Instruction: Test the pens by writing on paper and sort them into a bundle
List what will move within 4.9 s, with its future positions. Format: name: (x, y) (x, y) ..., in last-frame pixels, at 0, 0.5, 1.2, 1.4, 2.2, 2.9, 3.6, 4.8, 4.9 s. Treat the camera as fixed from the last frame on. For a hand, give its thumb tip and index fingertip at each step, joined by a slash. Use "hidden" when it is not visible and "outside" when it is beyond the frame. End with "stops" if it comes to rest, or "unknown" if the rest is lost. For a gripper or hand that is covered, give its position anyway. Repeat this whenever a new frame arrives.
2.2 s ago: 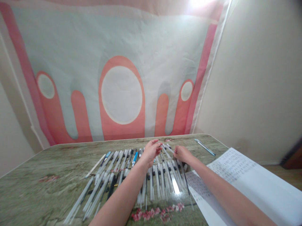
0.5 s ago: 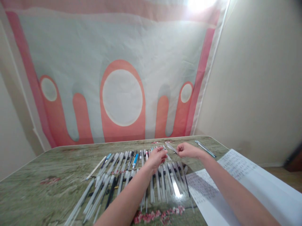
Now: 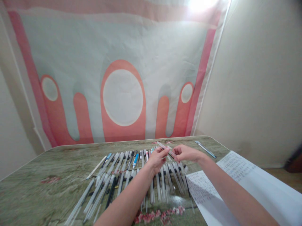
translucent white gel pen: (164, 148) (151, 143) (155, 146) (157, 147) (158, 145) stops
thin black ink refill: (173, 155) (174, 149) (172, 147) (168, 146) hidden hidden hidden hidden hidden
small black pen end plug: hidden hidden (174, 150) (174, 150) (175, 151) (175, 142) (170, 144) hidden hidden
left hand: (168, 149)/(167, 149) (151, 141)/(151, 143) (156, 144)/(156, 146) (158, 145)/(159, 147) (156, 143)/(157, 144) stops
right hand: (177, 161)/(176, 159) (182, 154)/(177, 155) (180, 149)/(177, 145) (174, 146)/(174, 143) (178, 152)/(173, 150) (176, 143)/(173, 142) (171, 147)/(170, 144) (171, 144)/(171, 149) (171, 143)/(170, 149)

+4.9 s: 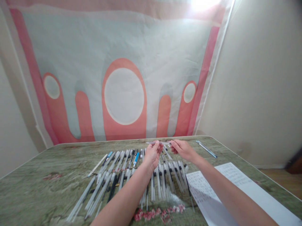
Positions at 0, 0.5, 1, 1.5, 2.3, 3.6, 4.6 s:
translucent white gel pen: (159, 143) (159, 144) (160, 144) (159, 144) (161, 144) (222, 167) (235, 184)
left hand: (158, 142)/(157, 142) (158, 142)/(157, 143) (159, 142)/(158, 143) (159, 142)/(158, 143) (160, 143)/(160, 143) outside/(222, 219) unknown
right hand: (172, 143)/(171, 148) (171, 145)/(171, 145) (172, 143)/(173, 149) (172, 145)/(172, 145) (172, 144)/(174, 150) (210, 167)/(210, 169) (225, 186)/(226, 190)

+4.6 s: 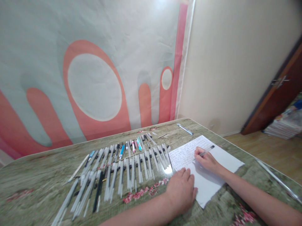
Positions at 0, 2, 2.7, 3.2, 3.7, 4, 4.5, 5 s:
translucent white gel pen: (204, 153) (157, 134) (156, 135) stops
right hand: (197, 156)/(198, 158) (155, 136)/(152, 133) (155, 138)/(151, 135) (155, 136)/(153, 136) (152, 136)/(150, 136) (152, 136)/(150, 136) (154, 135)/(152, 136) (156, 136)/(152, 135)

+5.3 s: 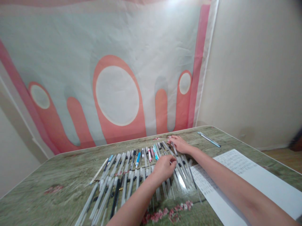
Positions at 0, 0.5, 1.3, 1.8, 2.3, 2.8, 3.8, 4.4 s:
translucent white gel pen: (174, 146) (175, 144) (173, 145) (172, 140) (167, 144) (167, 144) (174, 140) (174, 139)
left hand: (175, 162)/(178, 163) (175, 162)/(177, 162) (175, 162)/(177, 162) (164, 146)/(165, 147) (160, 144)/(161, 148) (159, 145)/(159, 147) (157, 144)/(158, 144) (158, 144)/(158, 144)
right hand: (174, 144)/(169, 143) (173, 144)/(171, 143) (171, 146)/(169, 145) (167, 141)/(165, 137) (162, 144)/(162, 142) (161, 144)/(162, 142) (162, 142)/(162, 142) (162, 141)/(162, 142)

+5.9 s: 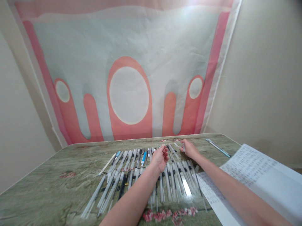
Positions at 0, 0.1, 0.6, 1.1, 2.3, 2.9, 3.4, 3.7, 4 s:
translucent white gel pen: (180, 147) (182, 145) (177, 148) (185, 143) (168, 150) (164, 146) (162, 145) (168, 143) (194, 140)
left hand: (164, 144)/(166, 147) (164, 144)/(166, 147) (170, 147)/(169, 147) (162, 144)/(163, 145) (158, 142)/(153, 141) (166, 144)/(157, 138) (164, 143)/(156, 138) (164, 143)/(152, 139) (164, 144)/(157, 141)
right hand: (181, 148)/(181, 143) (183, 147)/(183, 143) (171, 148)/(170, 141) (177, 139)/(170, 143) (171, 152)/(168, 151) (171, 155)/(166, 153) (170, 154)/(165, 150) (173, 148)/(170, 144) (198, 143)/(199, 145)

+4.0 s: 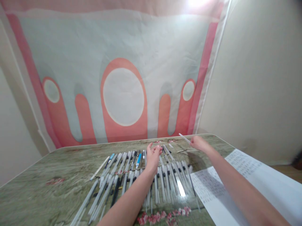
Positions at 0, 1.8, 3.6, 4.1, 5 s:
translucent white gel pen: (188, 141) (208, 148) stops
right hand: (191, 144)/(192, 145) (177, 153)/(167, 149) unknown

